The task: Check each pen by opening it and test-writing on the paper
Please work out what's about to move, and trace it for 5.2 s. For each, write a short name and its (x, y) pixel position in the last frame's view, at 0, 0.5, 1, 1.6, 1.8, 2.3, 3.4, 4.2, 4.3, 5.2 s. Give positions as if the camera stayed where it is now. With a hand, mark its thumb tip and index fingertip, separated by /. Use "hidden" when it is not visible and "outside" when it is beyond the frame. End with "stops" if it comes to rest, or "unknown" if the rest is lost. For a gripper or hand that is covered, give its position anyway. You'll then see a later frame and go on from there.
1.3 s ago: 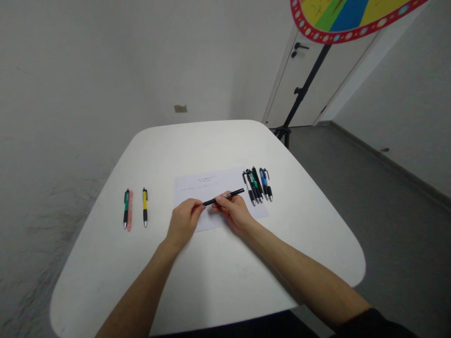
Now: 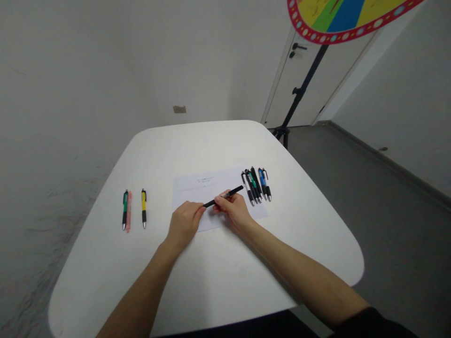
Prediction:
black pen: (223, 196) (225, 199) (249, 195) (243, 196) (243, 184) (234, 178) (279, 176) (263, 180) (262, 180) (259, 184)
yellow pen: (144, 207) (144, 207) (144, 207) (144, 207) (144, 207) (144, 207) (144, 207) (144, 207) (144, 207) (154, 196)
black rubber pen grip: (144, 217) (144, 217) (144, 217) (144, 217) (144, 217) (144, 217) (144, 217) (144, 217) (144, 217) (181, 205)
silver pen tip cone: (144, 225) (144, 225) (144, 225) (144, 225) (144, 225) (144, 225) (144, 225) (144, 225) (144, 225) (175, 216)
left hand: (204, 207)/(206, 209) (209, 210)/(206, 205) (203, 213)/(197, 198) unknown
right hand: (214, 197)/(219, 199) (221, 188)/(223, 198) (269, 171)/(257, 192) (246, 173)/(244, 187) (247, 170)/(234, 181) (222, 180)/(226, 182) (301, 153)/(285, 179) (261, 176)/(260, 172) (260, 176)/(260, 173) (224, 191)/(225, 192)

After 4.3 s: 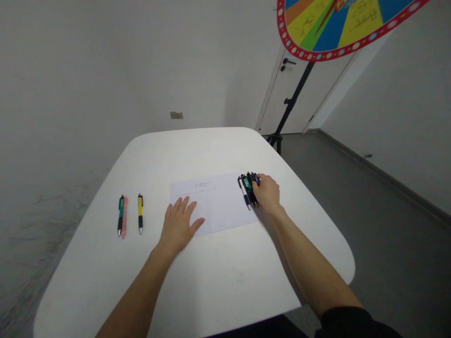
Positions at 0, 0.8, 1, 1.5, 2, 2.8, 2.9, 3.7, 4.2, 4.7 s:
yellow pen: (140, 213) (151, 201) (192, 200) (217, 203) (219, 206) (219, 205) (220, 204) (220, 204) (221, 204) (225, 200)
black rubber pen grip: (140, 222) (179, 209) (189, 206) (206, 209) (206, 212) (204, 210) (206, 208) (207, 207) (207, 208) (211, 204)
silver pen tip cone: (141, 231) (172, 221) (179, 219) (197, 213) (197, 212) (197, 210) (197, 210) (198, 210) (199, 211) (197, 208)
left hand: (201, 218)/(194, 203) (151, 206)/(154, 205) (186, 208)/(187, 210) (201, 213)/(201, 213) (202, 215)/(199, 225) (195, 208)/(198, 216) (198, 210)/(199, 210) (194, 208)/(198, 211) (197, 210)/(199, 212) (197, 209)/(197, 207)
right hand: (256, 181)/(255, 178) (221, 195)/(223, 196) (200, 206)/(199, 205) (212, 202)/(217, 203) (212, 203)/(215, 207) (212, 201)/(215, 206) (213, 200)/(216, 205) (214, 200)/(216, 205) (211, 204)/(213, 204) (216, 200)/(218, 200)

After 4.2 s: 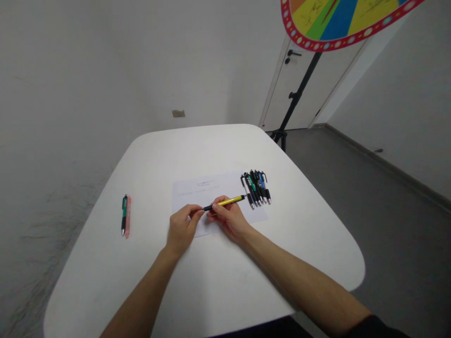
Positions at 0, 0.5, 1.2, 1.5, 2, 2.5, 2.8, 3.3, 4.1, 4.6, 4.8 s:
yellow pen: (223, 204) (227, 199) (229, 199) (227, 200) (235, 193) (235, 193) (236, 193) (233, 195) (237, 192) (234, 193) (232, 194)
black rubber pen grip: (209, 207) (213, 204) (215, 202) (213, 205) (221, 197) (222, 196) (222, 197) (219, 199) (225, 195) (222, 197) (221, 199)
silver pen tip cone: (202, 210) (199, 208) (190, 209) hidden hidden hidden hidden hidden hidden hidden hidden
left hand: (200, 210)/(201, 212) (199, 209)/(199, 206) (195, 209)/(196, 203) (201, 209)/(202, 210) (193, 208)/(194, 210) (197, 213)/(197, 218) (198, 212)/(195, 215) (198, 208)/(199, 208) (195, 211)/(199, 212) (206, 218)/(209, 220) (202, 212)/(204, 211)
right hand: (213, 204)/(216, 204) (218, 199)/(220, 200) (219, 199)/(221, 199) (216, 201)/(220, 200) (224, 193)/(229, 193) (225, 192)/(230, 193) (225, 191)/(230, 193) (222, 194)/(227, 194) (227, 190)/(231, 191) (226, 189)/(228, 194) (225, 191)/(225, 195)

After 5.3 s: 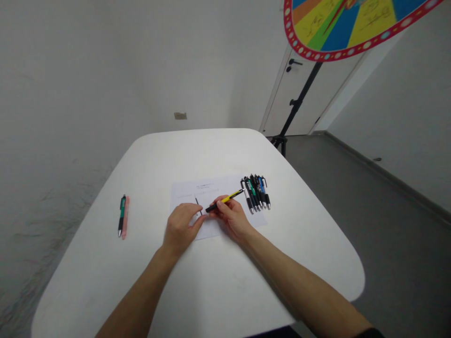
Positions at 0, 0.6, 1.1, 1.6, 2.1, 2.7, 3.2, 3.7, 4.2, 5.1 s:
yellow pen: (225, 200) (217, 199) (225, 194) (226, 194) (235, 193) (223, 205) (218, 208) (220, 206) (224, 197) (226, 200)
left hand: (204, 215)/(202, 211) (198, 212)/(199, 213) (200, 214)/(201, 211) (200, 212)/(203, 211) (211, 216)/(214, 215) (197, 212)/(198, 205) (179, 208)/(183, 204) (211, 224)/(213, 209) (206, 214)/(211, 213) (201, 211)/(203, 211)
right hand: (216, 202)/(215, 203) (209, 204)/(208, 206) (213, 198)/(217, 196) (220, 194)/(223, 195) (228, 189)/(231, 188) (220, 208)/(219, 203) (223, 199)/(221, 195) (219, 211)/(215, 199) (224, 199)/(225, 186) (223, 198)/(223, 200)

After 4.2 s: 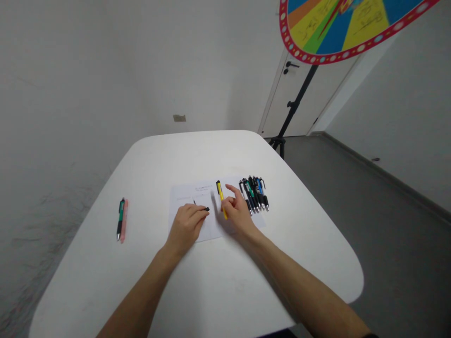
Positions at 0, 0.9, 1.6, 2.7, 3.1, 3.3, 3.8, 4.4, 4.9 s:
yellow pen: (222, 199) (224, 202) (219, 211) (228, 200) (226, 201) (226, 201) (220, 205) (226, 202) (232, 198)
thin ink refill: (196, 205) (196, 205) (196, 205) (196, 205) (196, 205) (196, 205) (196, 205) (201, 209) (212, 216)
black rubber pen grip: (206, 209) (203, 211) (205, 215) (216, 203) (214, 205) (215, 205) (209, 211) (219, 204) (225, 198)
right hand: (223, 201)/(224, 187) (221, 200)/(222, 202) (209, 215)/(211, 211) (222, 198)/(224, 199) (220, 200)/(223, 200) (220, 200)/(222, 201) (216, 204)/(216, 206) (221, 200)/(224, 200) (228, 194)/(230, 195)

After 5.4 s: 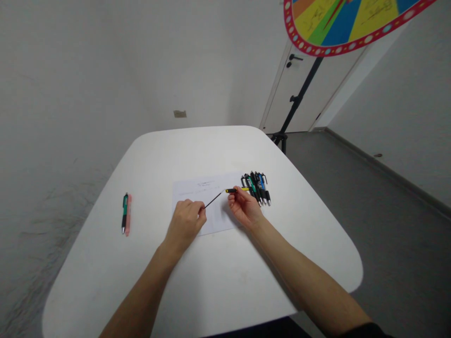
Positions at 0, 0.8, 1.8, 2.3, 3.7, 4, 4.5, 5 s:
yellow pen: (237, 190) (230, 195) stops
black rubber pen grip: (231, 191) (219, 199) (216, 202) stops
small pen spring: hidden hidden (197, 208) (203, 203) stops
left hand: (201, 209)/(204, 213) (200, 208)/(203, 209) (199, 209)/(197, 206) (198, 203)/(196, 203) (200, 203)/(195, 203) (202, 204)/(197, 204) (205, 209)/(199, 201) (198, 208)/(198, 210)
right hand: (234, 188)/(236, 188) (225, 193)/(227, 195) (222, 195)/(222, 198) stops

